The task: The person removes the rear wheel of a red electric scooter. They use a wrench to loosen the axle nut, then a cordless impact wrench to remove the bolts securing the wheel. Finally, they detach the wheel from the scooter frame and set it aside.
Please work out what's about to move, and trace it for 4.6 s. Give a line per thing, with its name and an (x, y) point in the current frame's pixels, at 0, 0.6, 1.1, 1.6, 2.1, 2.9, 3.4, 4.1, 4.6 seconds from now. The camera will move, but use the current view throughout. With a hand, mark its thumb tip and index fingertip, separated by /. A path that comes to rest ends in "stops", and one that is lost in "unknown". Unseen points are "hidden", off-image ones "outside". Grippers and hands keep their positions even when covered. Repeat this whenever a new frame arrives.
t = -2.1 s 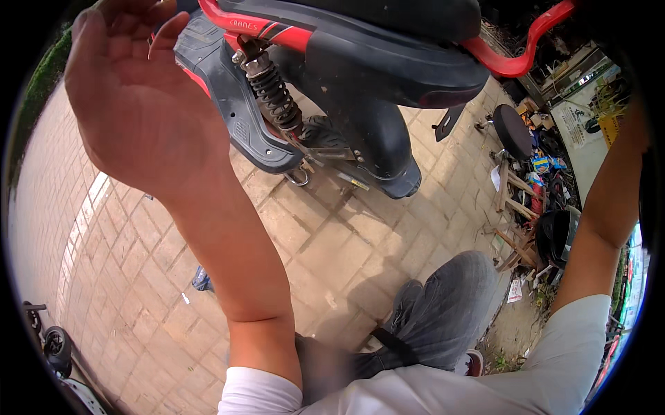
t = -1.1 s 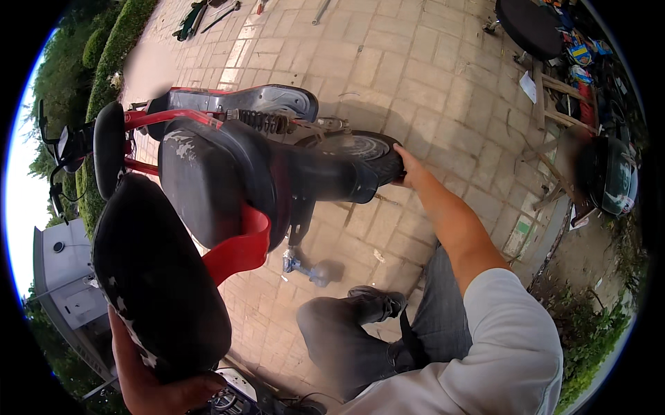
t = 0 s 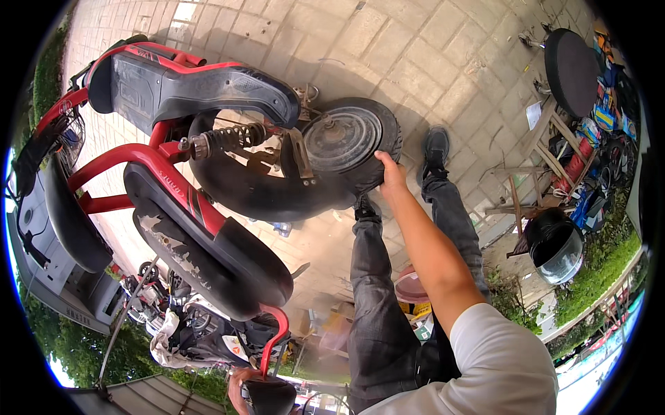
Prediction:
red electric scooter: (166, 161) (169, 164) (171, 162) (179, 160) (185, 173) (194, 169) (197, 173) (204, 170) (214, 164)
scooter rear wheel with hub motor: (348, 143) (376, 98) (323, 23) (350, 18) (345, 20) (366, 12) (364, 12) (349, 4) (318, 34)
left hand: (265, 386)/(254, 374) (263, 391)/(254, 374) (267, 395)/(255, 378) (287, 400)/(263, 368) (280, 401)/(285, 378) (275, 400)/(271, 387) (273, 387)/(277, 376) (259, 366)/(252, 353) (246, 376)/(252, 371)
right hand: (378, 153)/(379, 153) (371, 113)/(407, 93) (322, 32)/(342, 2) (341, 10)/outside (342, 16)/outside (356, 5)/outside (350, 6)/outside outside (296, 40)/(319, 8)

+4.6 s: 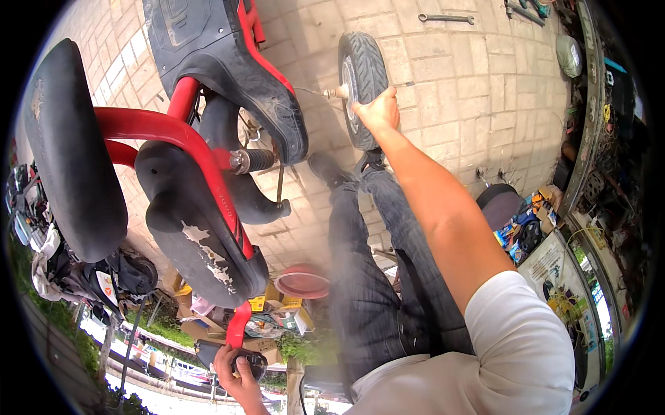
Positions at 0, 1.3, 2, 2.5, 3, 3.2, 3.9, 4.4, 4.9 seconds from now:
red electric scooter: (187, 119) (176, 91) stops
scooter rear wheel with hub motor: (362, 91) (325, 96) stops
left hand: (243, 357)/(236, 351) (310, 328)/(296, 299) (473, 97)/(469, 106) (556, 43)/(541, 32) outside outside unknown
right hand: (357, 104)/(390, 94) (355, 176)/(346, 179) (505, 160)/(501, 155) (518, 37)/(506, 38) outside outside unknown

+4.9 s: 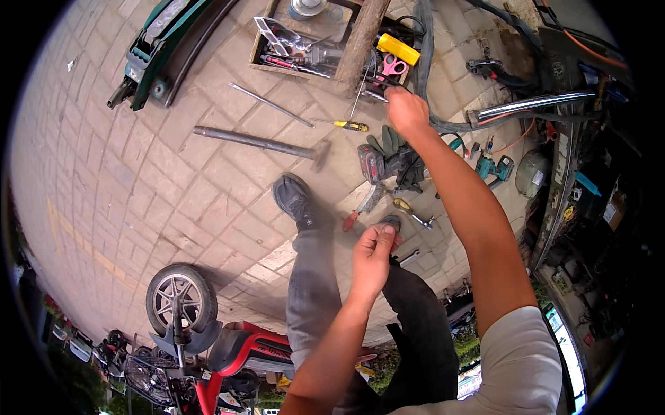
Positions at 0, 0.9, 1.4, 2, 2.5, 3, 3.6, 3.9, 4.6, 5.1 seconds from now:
dark twisted steel pry bar: (374, 93) (357, 256) (285, 226) (274, 217) (326, 394) (361, 405) (383, 326) (364, 288) (357, 326) (333, 343)
thin silver tire lever: (271, 105) (271, 105) (271, 105) (277, 124) (360, 398) (386, 409) (369, 328) (350, 290) (350, 275) (350, 275)
left hand: (389, 228)/(396, 229) (309, 209)/(339, 222) (292, 211)/(323, 220) (288, 224)/(321, 230) (336, 402)/(354, 381) (365, 414)/(364, 396) (373, 366)/(368, 363) (347, 352)/(338, 352) stops
right hand: (391, 107)/(392, 102) (250, 48)/(264, 45) (326, 142)/(334, 136) (307, 144)/(309, 142) (337, 393)/(335, 384) (390, 405)/(391, 400) (390, 330)/(396, 321) (369, 292)/(375, 284) (358, 327)/(352, 324) (363, 337)/(352, 338)

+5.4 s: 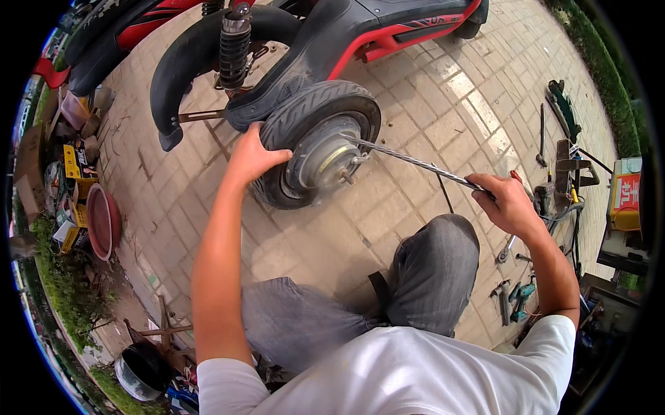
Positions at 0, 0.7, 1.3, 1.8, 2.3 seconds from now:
scooter rear wheel with hub motor: (317, 145) (317, 146) (321, 147) (327, 144) (331, 143)
dark twisted steel pry bar: (421, 164) (383, 150) (335, 104) (277, 70) (309, 99)
left hand: (288, 155)/(263, 124) (291, 154)/(272, 126) (293, 156)/(276, 134) (298, 155)/(279, 129) (298, 153)/(282, 133)
right hand: (478, 195)/(471, 180) (462, 180)/(452, 164) (408, 78)/(393, 74) (293, 15)/(302, 23) (360, 55)/(349, 57)

